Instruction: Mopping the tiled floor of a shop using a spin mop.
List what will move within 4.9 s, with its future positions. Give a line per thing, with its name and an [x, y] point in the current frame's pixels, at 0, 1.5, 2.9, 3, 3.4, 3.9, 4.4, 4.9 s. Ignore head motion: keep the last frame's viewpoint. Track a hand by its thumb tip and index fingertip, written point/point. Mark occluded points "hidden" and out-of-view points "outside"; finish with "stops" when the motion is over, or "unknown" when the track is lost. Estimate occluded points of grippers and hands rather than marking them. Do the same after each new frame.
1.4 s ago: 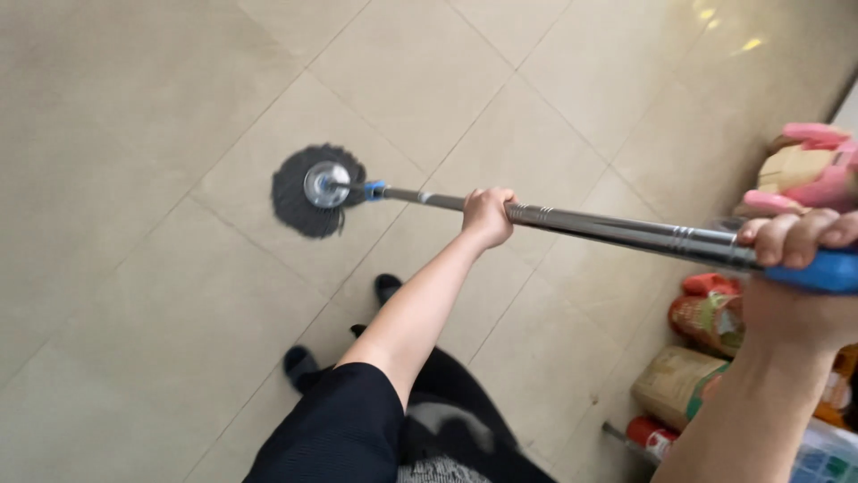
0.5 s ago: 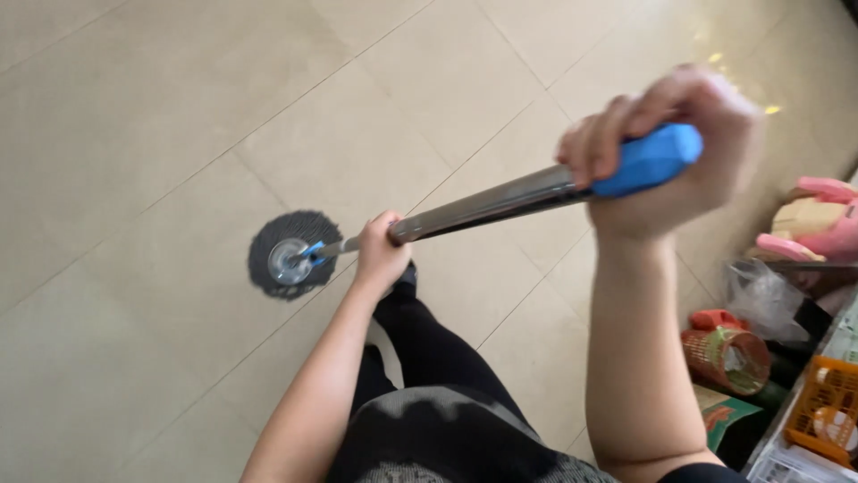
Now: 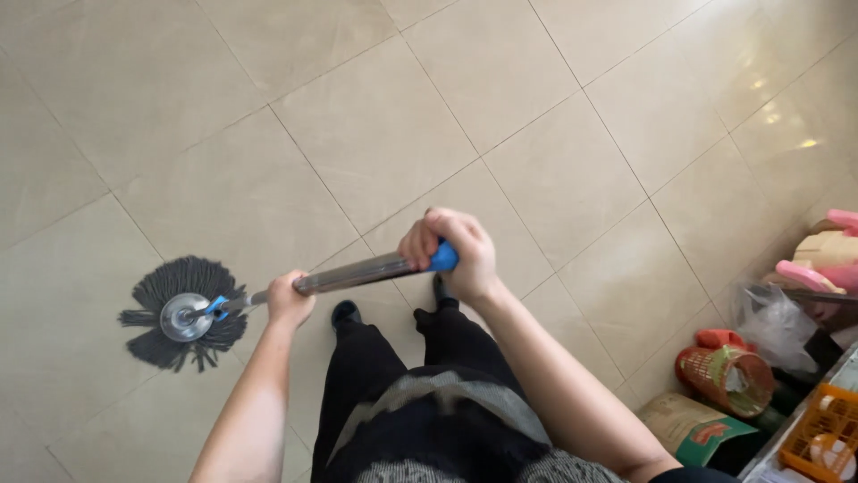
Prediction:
spin mop with steel handle and gray head: [314, 283] [462, 321] [717, 302] [714, 318] [554, 427] outside [755, 441] [756, 472]
left hand: [307, 286]/[309, 283] [444, 289]/[445, 288] [662, 274]/[669, 266] [663, 289]/[666, 281] [515, 370]/[519, 368] [430, 434]/[435, 428] [697, 396]/[705, 400] [685, 413]/[691, 411]
right hand: [433, 219]/[435, 254] [736, 323]/[685, 363] outside outside outside outside outside outside

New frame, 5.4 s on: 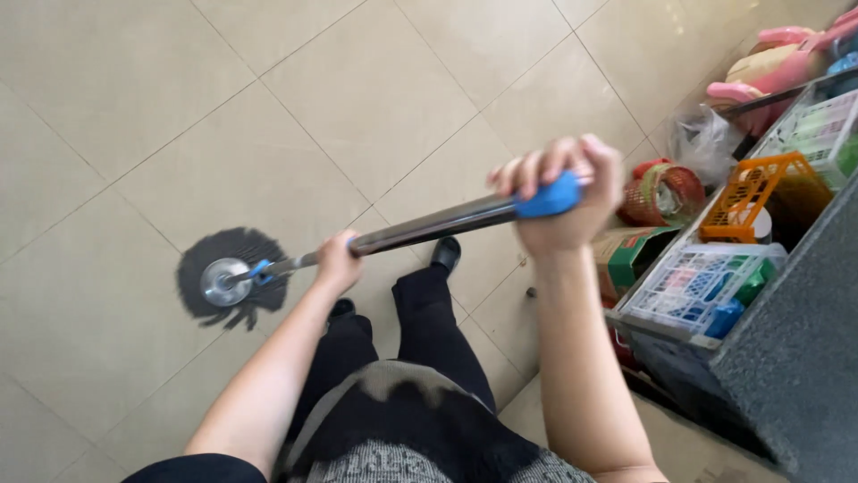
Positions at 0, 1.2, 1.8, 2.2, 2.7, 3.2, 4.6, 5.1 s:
spin mop with steel handle and gray head: [365, 244] [623, 151] [452, 234] [556, 185] [659, 179] [589, 300] [669, 331] [662, 337]
left hand: [356, 248]/[360, 243] [578, 153]/[589, 150] [416, 242]/[420, 242] [512, 193]/[516, 195] [613, 179]/[624, 176] [546, 298]/[561, 291] [600, 313]/[607, 309] [594, 323]/[600, 322]
right hand: [592, 135]/[550, 175] outside [672, 170]/[663, 201] [841, 180]/[821, 203] outside outside outside outside

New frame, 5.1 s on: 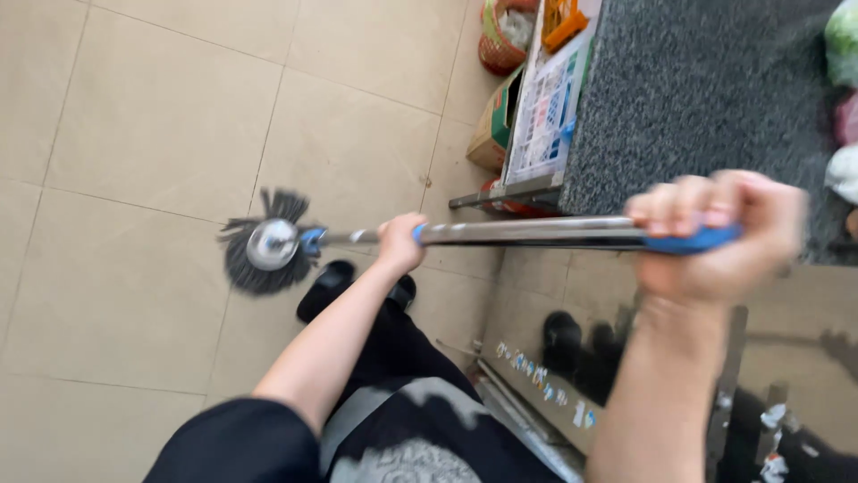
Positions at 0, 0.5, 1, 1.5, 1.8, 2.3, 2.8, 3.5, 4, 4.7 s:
spin mop with steel handle and gray head: [433, 235] [556, 264] [467, 243] [478, 319] [486, 315] [451, 375] outside outside [423, 381] [422, 428]
left hand: [422, 239]/[426, 234] [537, 262]/[545, 258] [443, 248]/[455, 247] [450, 311]/[457, 313] [463, 296]/[473, 300] [428, 345]/[436, 336] [394, 459]/[413, 452] [395, 477]/[403, 466] [406, 327]/[418, 328] [407, 365]/[420, 371]
right hand: [752, 188]/[718, 235] outside/[857, 470] [816, 369]/[759, 392] outside outside outside outside outside outside outside

